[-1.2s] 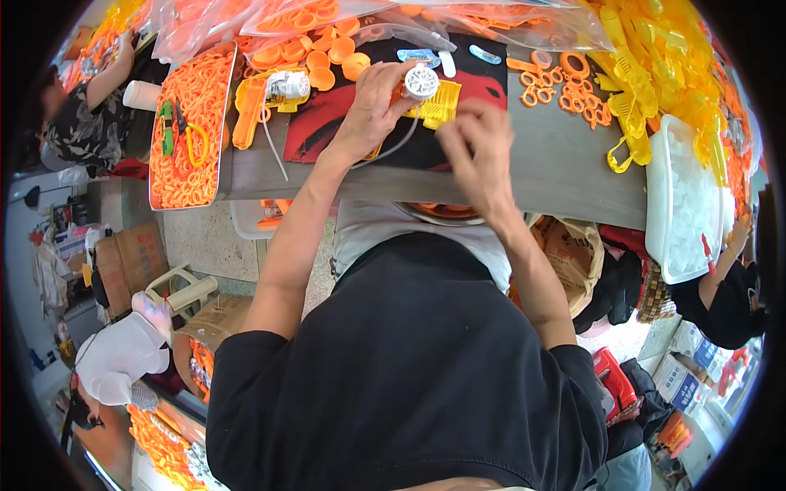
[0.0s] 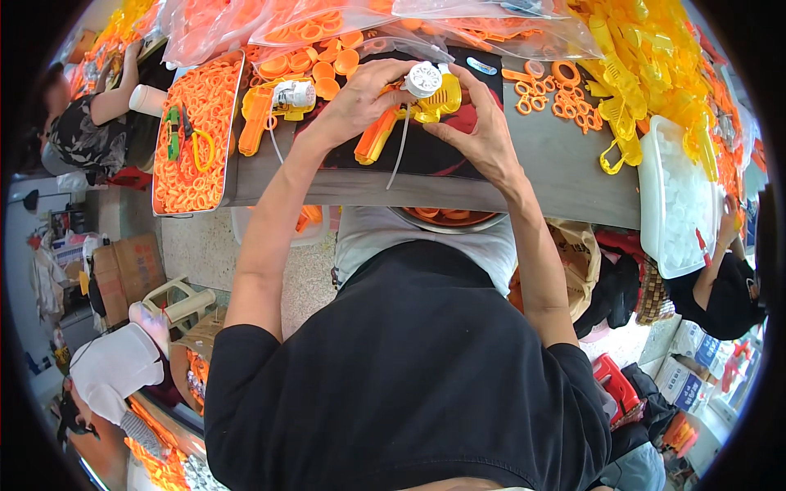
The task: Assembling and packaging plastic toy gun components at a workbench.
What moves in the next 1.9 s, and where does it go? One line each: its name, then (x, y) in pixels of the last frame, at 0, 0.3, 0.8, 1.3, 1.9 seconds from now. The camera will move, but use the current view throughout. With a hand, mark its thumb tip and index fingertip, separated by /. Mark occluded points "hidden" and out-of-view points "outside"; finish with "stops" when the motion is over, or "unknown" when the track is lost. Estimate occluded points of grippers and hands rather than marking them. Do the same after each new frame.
white motor mechanism with clear tube: (421, 81) (430, 83) (439, 83) (443, 84) (442, 99)
left hand: (408, 94)/(416, 67) (418, 94)/(434, 70) (419, 93)/(428, 71) (416, 96)/(423, 78) (425, 118)/(403, 94)
right hand: (427, 128)/(453, 67) (430, 124)/(450, 64) (428, 119)/(458, 61) (423, 120)/(457, 58) (500, 128)/(505, 123)

